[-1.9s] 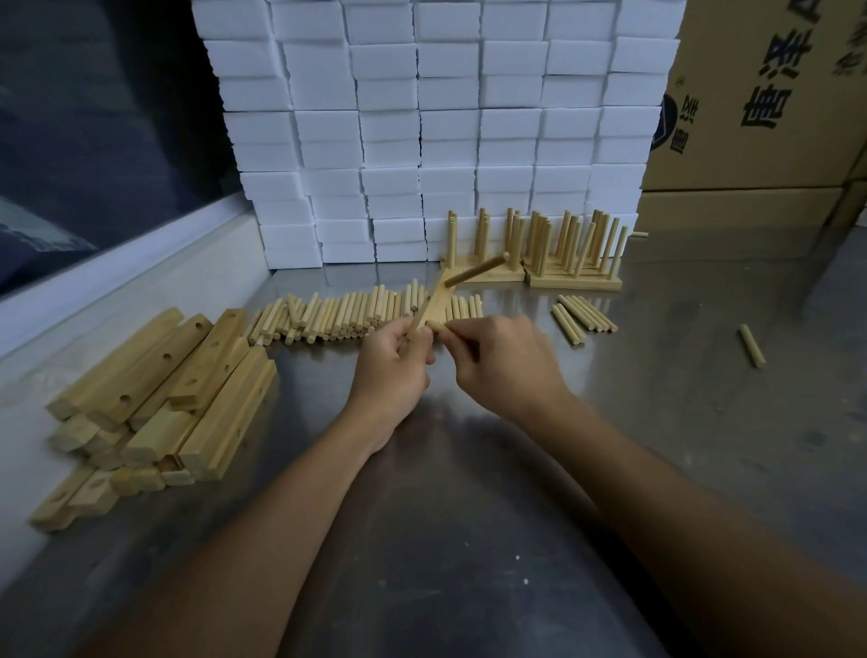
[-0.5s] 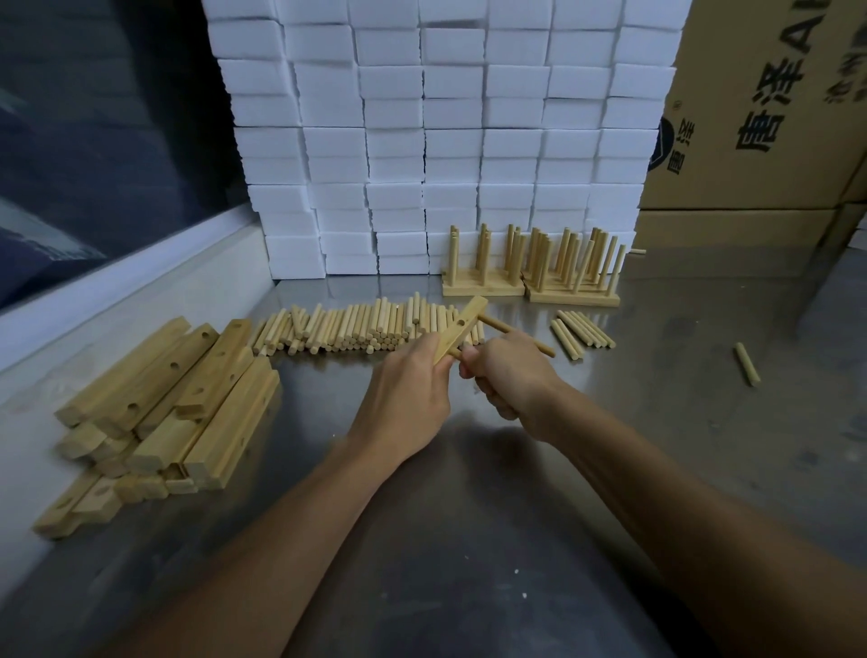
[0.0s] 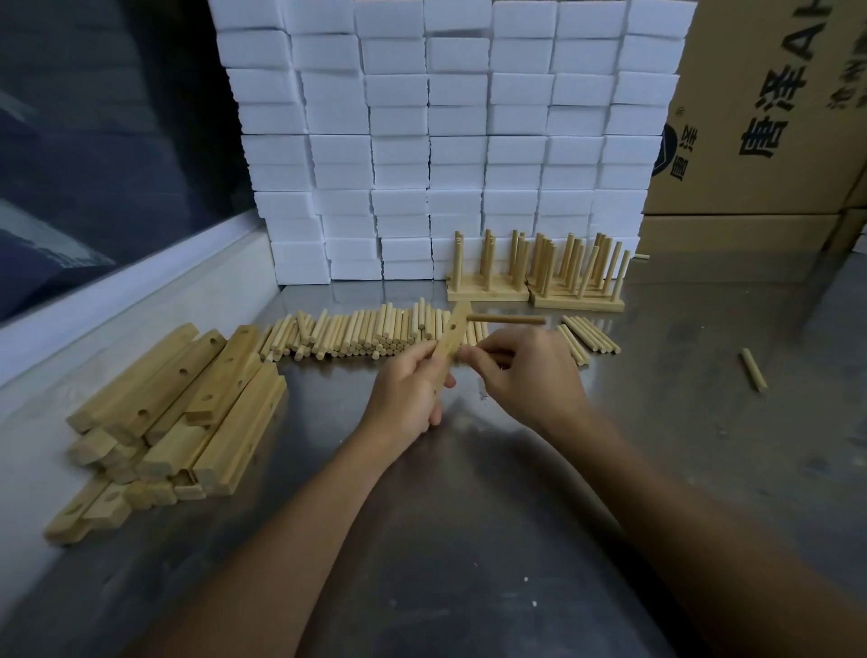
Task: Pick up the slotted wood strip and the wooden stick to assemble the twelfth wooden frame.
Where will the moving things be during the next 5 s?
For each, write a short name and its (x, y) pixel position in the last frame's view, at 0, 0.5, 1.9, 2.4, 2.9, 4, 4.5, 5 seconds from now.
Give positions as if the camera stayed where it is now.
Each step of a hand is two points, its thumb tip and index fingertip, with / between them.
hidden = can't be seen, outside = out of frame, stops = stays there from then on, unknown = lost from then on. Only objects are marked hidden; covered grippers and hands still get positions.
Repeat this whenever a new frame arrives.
slotted wood strip with peg: (450, 339) (408, 350) (399, 349) (400, 349) (409, 346) (426, 332) (429, 321) (434, 320)
wooden stick: (490, 357) (444, 324) (426, 308) (425, 300) (447, 323) (469, 344) (453, 341) (461, 342)
wooden stick: (572, 346) hidden (525, 319) (460, 342) (429, 376) hidden hidden hidden
left hand: (436, 346)/(458, 344) (400, 356)/(417, 347) (389, 343)/(407, 355) (399, 336)/(418, 339) (408, 339)/(428, 349) (409, 329)/(434, 357) (414, 326)/(435, 350) (421, 328)/(442, 349)
right hand: (461, 343)/(469, 356) (548, 341)/(558, 339) (528, 337)/(521, 320) (466, 352)/(458, 338) (428, 377)/(421, 366) (430, 388)/(437, 395) (429, 374)/(432, 406) (438, 379)/(434, 404)

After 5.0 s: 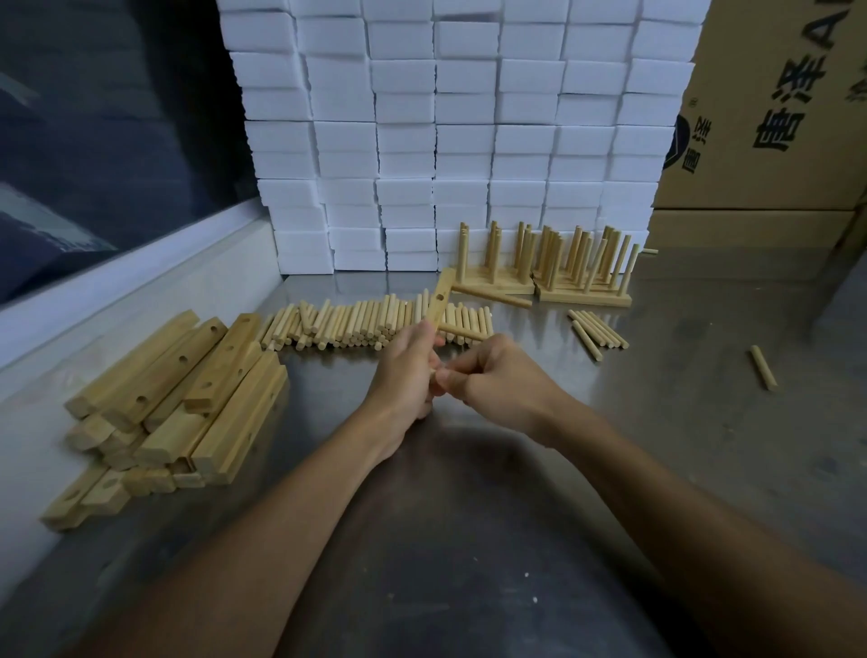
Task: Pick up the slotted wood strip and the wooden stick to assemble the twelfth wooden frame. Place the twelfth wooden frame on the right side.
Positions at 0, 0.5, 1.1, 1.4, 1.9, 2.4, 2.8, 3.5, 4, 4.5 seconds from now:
slotted wood strip with peg: (436, 309) (416, 320) (423, 330) (449, 335) (449, 336) (467, 328) (490, 289) (489, 290) (496, 293) (496, 293)
wooden stick: (463, 332) (454, 304) (438, 286) (451, 287) (463, 288) (485, 275) (490, 256) (495, 258) stops
wooden stick: hidden (468, 353) (490, 295) (504, 285) (517, 279) (531, 272) (520, 250) (530, 257) (537, 262) (537, 262)
left hand: (424, 318)/(444, 339) (420, 329)/(427, 328) (439, 338)/(440, 330) (418, 333)/(411, 328) (421, 340)/(407, 323) (444, 337)/(422, 324) (439, 346)/(437, 348) stops
right hand: (440, 370)/(435, 395) (476, 352)/(476, 333) (466, 353)/(461, 332) (495, 347)/(481, 325) (489, 332)/(489, 322) (482, 330)/(470, 316) (510, 290)/(500, 288) (499, 303)/(492, 288) (508, 303)/(500, 288) (512, 337)/(502, 333)

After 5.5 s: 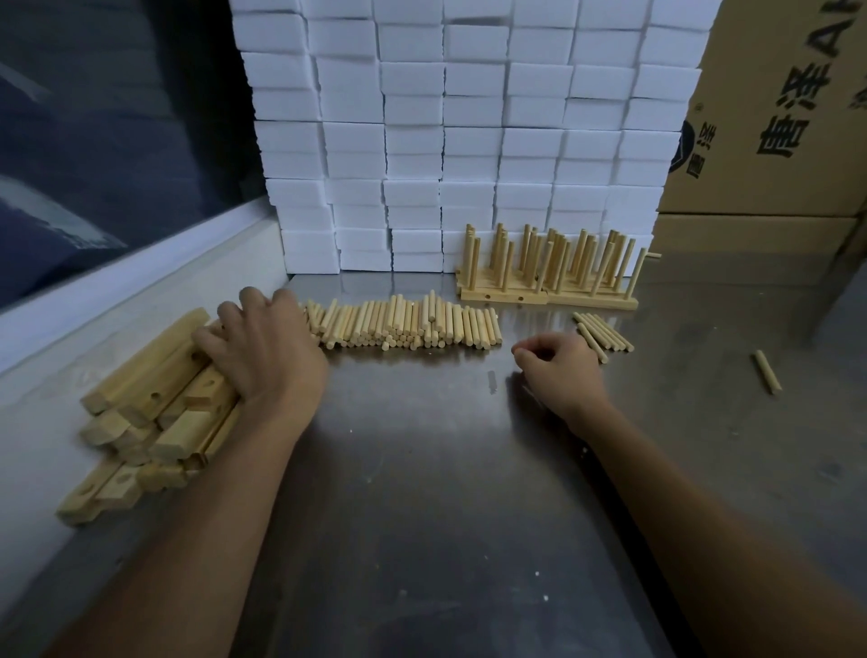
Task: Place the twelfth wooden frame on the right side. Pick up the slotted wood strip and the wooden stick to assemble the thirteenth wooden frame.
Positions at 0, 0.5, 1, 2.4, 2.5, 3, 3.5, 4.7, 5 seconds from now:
slotted wood strip: (211, 380) (316, 371) (422, 361) (420, 362) (421, 363) (422, 371) (439, 375) (447, 356) (453, 359)
wooden stick: (593, 343) (593, 343) (593, 343) (560, 347) (564, 349) (526, 336) (484, 331) (489, 342) (492, 344)
left hand: (286, 343)/(287, 315) (328, 327)/(330, 288) (432, 327)/(398, 305) (424, 335)/(431, 340) (427, 341)/(433, 336) (432, 338)/(437, 344) (459, 345)/(466, 320) (462, 353)/(473, 317) (465, 356)/(489, 322)
right hand: (519, 350)/(512, 346) (513, 349)/(506, 343) (421, 364)/(425, 335) (577, 361)/(578, 364) (576, 367)/(576, 365) (524, 357)/(521, 341) (480, 333)/(477, 335) (481, 339)/(474, 344) (488, 340)/(479, 354)

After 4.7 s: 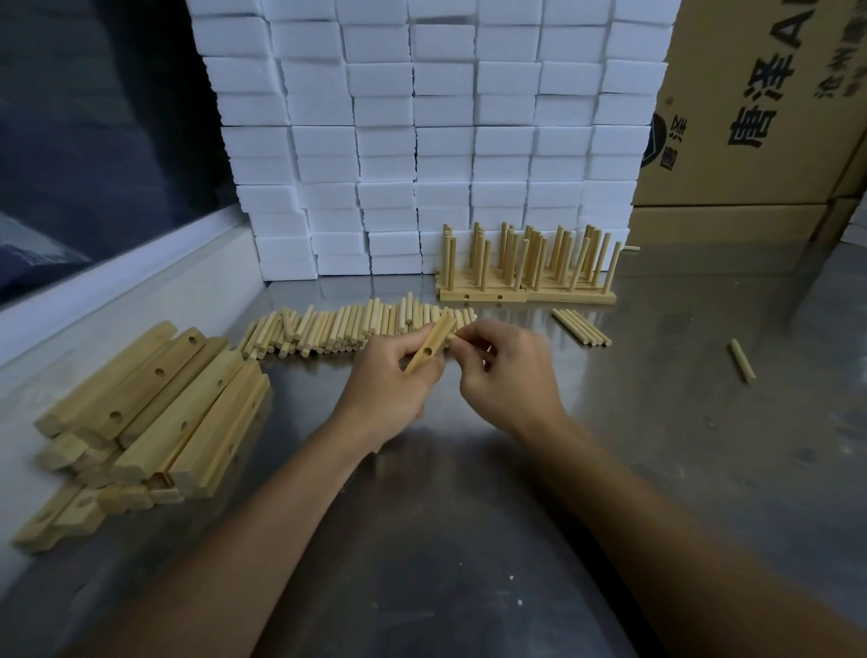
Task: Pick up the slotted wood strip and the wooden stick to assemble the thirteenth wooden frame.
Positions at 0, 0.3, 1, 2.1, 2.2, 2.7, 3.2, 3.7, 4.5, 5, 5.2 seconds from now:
slotted wood strip: (419, 360) (424, 362) (422, 399) (406, 393) (406, 391) (402, 377) (395, 373) (405, 370) (416, 375) (408, 375) (398, 372)
wooden stick: (463, 343) (468, 344) (479, 348) (439, 315) (439, 313) (418, 290) (407, 291) (437, 297) (469, 310) (457, 316) (434, 298)
wooden stick: (570, 327) (570, 327) (570, 327) (557, 328) (551, 333) (540, 334) (428, 362) (412, 364) (419, 369) (423, 372) (439, 341)
left hand: (437, 355)/(447, 319) (440, 358)/(462, 323) (447, 360)/(456, 351) (420, 356)/(429, 362) (421, 355)/(430, 359) (404, 331)/(421, 329) (393, 333)/(420, 353) (399, 333)/(416, 333) (415, 340)/(423, 331) (408, 337)/(426, 343) (393, 333)/(417, 345)
right hand: (455, 340)/(449, 346) (462, 341)/(454, 355) (486, 334)/(474, 333) (558, 340)/(573, 356) (562, 341)/(574, 354) (544, 356)/(548, 351) (414, 359)/(410, 358) (411, 359)/(418, 365) (418, 368)/(446, 363) (433, 363)/(426, 371) (429, 335)/(437, 342)

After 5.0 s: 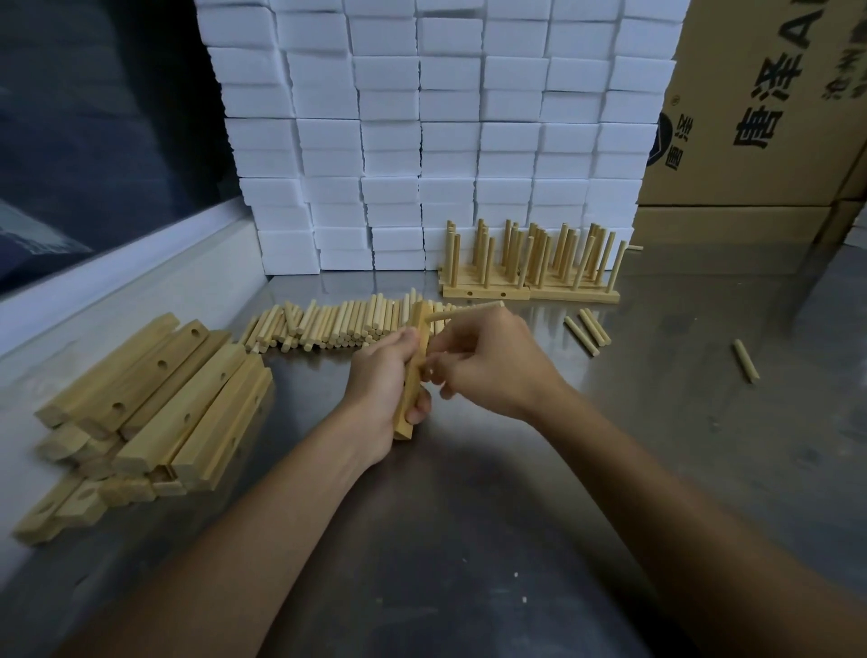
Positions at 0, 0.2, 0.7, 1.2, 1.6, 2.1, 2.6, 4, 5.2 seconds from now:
slotted wood strip: (412, 370) (401, 367) (406, 368) (407, 370) (400, 371) (395, 370) (395, 368) (397, 348) (387, 342)
wooden stick: (463, 311) (440, 292) (442, 297) (438, 299) (415, 291) (401, 278) (412, 272) (423, 276) (384, 268)
wooden stick: (428, 366) (444, 336) (444, 336) (442, 335) (418, 325) (400, 318) (407, 311) (421, 314) (400, 302)
wooden stick: (581, 335) (581, 335) (581, 335) (581, 335) (581, 335) (576, 325) (543, 349) hidden (425, 343)
left hand: (412, 332)/(430, 338) (397, 327)/(421, 340) (400, 330)/(424, 339) (400, 331)/(423, 342) (392, 330)/(420, 348) (389, 343)/(411, 343) (392, 354)/(414, 349) (386, 337)/(386, 313) (377, 335)/(407, 340)
right hand: (437, 358)/(431, 367) (434, 330)/(442, 337) (428, 319)/(447, 349) (427, 322)/(442, 351) (419, 363)/(436, 365) (532, 346)/(565, 360) (557, 364)/(560, 365) (404, 364)/(417, 376) (390, 379)/(412, 372)

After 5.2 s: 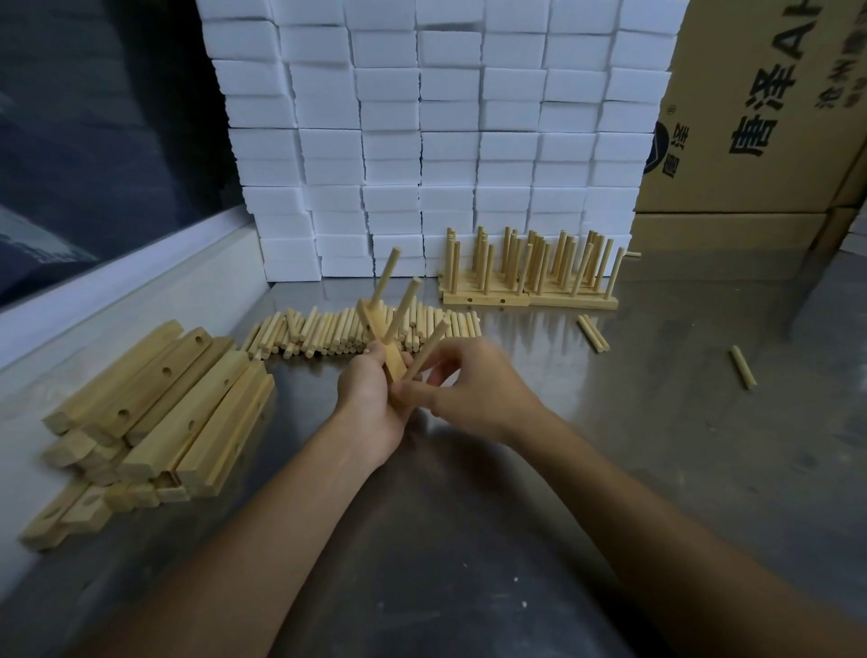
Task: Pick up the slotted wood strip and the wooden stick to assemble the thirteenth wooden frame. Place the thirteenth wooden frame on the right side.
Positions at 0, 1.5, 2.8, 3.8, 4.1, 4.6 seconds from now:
slotted wood strip: (387, 350) (426, 357) (392, 274) (380, 271) (385, 276) (385, 276)
wooden stick: (385, 277) (373, 300) (366, 238) (362, 247) stops
wooden stick: (401, 311) (423, 312) (401, 243) (389, 241) stops
wooden stick: (425, 351) (474, 317) (440, 234) (416, 233) (418, 242) (418, 242)
left hand: (378, 343)/(408, 348) (399, 357)/(403, 337) (376, 357)/(375, 363) (380, 352)/(376, 352) (379, 358)/(374, 360) (369, 355)/(364, 372)
right hand: (391, 387)/(413, 380) (457, 355)/(471, 332) (410, 277)/(406, 272) (397, 264)/(398, 263) (383, 262)/(383, 257) (445, 289)/(437, 291)

